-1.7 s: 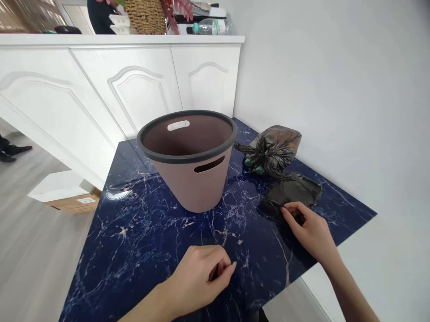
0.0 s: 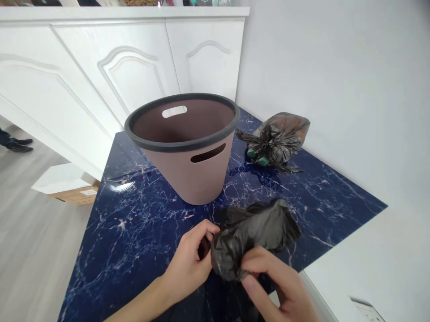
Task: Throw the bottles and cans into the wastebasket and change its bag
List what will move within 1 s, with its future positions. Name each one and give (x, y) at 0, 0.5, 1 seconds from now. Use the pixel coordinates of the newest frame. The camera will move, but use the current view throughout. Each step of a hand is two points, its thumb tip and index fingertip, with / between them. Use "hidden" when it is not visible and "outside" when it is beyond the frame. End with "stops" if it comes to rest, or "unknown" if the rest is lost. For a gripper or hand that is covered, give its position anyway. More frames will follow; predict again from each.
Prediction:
empty black trash bag: (252, 237) (236, 254) (231, 271)
left hand: (221, 246)/(219, 247) (208, 232)/(208, 218) (212, 259)/(208, 251)

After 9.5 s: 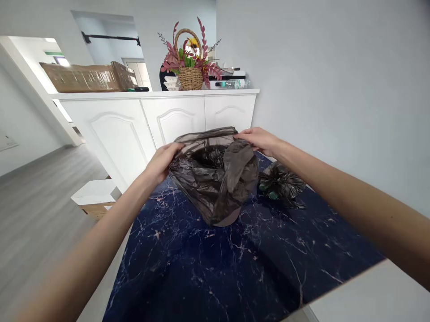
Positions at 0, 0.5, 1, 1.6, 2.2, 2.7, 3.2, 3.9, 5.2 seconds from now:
mauve plastic wastebasket: (219, 190) (219, 190) (219, 190) (219, 190) (221, 189) (258, 207) (353, 210) (354, 199) (337, 195)
empty black trash bag: (215, 174) (215, 175) (216, 178) (223, 179) (222, 179) (267, 200) (370, 205) (366, 188) (348, 193)
left hand: (188, 146)/(187, 151) (199, 164)/(195, 164) (183, 165)/(184, 164) (189, 181)/(190, 179) (201, 213)/(186, 196) (190, 216)/(186, 210) (191, 216)/(189, 212) (192, 216)/(191, 215) (213, 201)/(208, 190)
right hand: (229, 138)/(235, 141) (237, 158)/(237, 157) (247, 166)/(229, 152) (264, 205)/(254, 198) (239, 193)/(235, 177) (288, 216)/(276, 209) (401, 224)/(387, 208) (340, 219)/(387, 199) (233, 195)/(231, 196)

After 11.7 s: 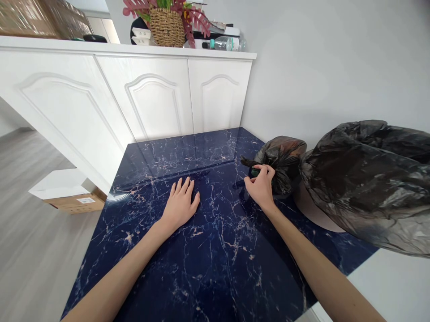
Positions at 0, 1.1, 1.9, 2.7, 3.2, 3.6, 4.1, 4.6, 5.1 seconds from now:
black trash bag filled with bottles and cans: (279, 165) (267, 164) (240, 163) (224, 168) (222, 170) (221, 172) (221, 173) stops
left hand: (198, 194)/(194, 181) (198, 194)/(194, 181) (198, 194)/(195, 182) (205, 199)/(211, 186) (206, 197)/(207, 192) (203, 195)/(203, 193) (207, 201)/(199, 191) (198, 191)/(192, 184) (185, 185)/(185, 178)
right hand: (248, 177)/(253, 169) (241, 180)/(244, 174) (224, 188)/(225, 183) (215, 207)/(211, 199) (224, 187)/(218, 180) (229, 181)/(224, 180) (222, 194)/(220, 190) (225, 186)/(223, 186) (234, 176)/(234, 177)

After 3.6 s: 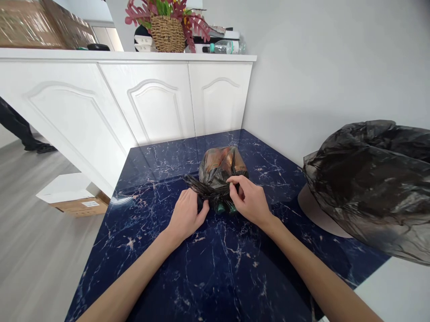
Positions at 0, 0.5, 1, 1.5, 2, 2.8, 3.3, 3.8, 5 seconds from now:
black trash bag filled with bottles and cans: (222, 176) (222, 177) (223, 179) (221, 180) (226, 180) (215, 180) (216, 181) (217, 184) (215, 192)
left hand: (205, 199)/(205, 197) (209, 205)/(201, 196) (200, 195)/(194, 188) (187, 189)/(187, 182) (200, 193)/(199, 189) (172, 182)/(172, 184) (179, 184)/(177, 183) unknown
right hand: (231, 185)/(226, 184) (224, 198)/(222, 195) (227, 191)/(225, 190) (236, 180)/(236, 181) (226, 189)/(225, 189) (236, 175)/(236, 178) (229, 185)/(229, 174) (226, 188)/(216, 217) (214, 218)/(213, 219)

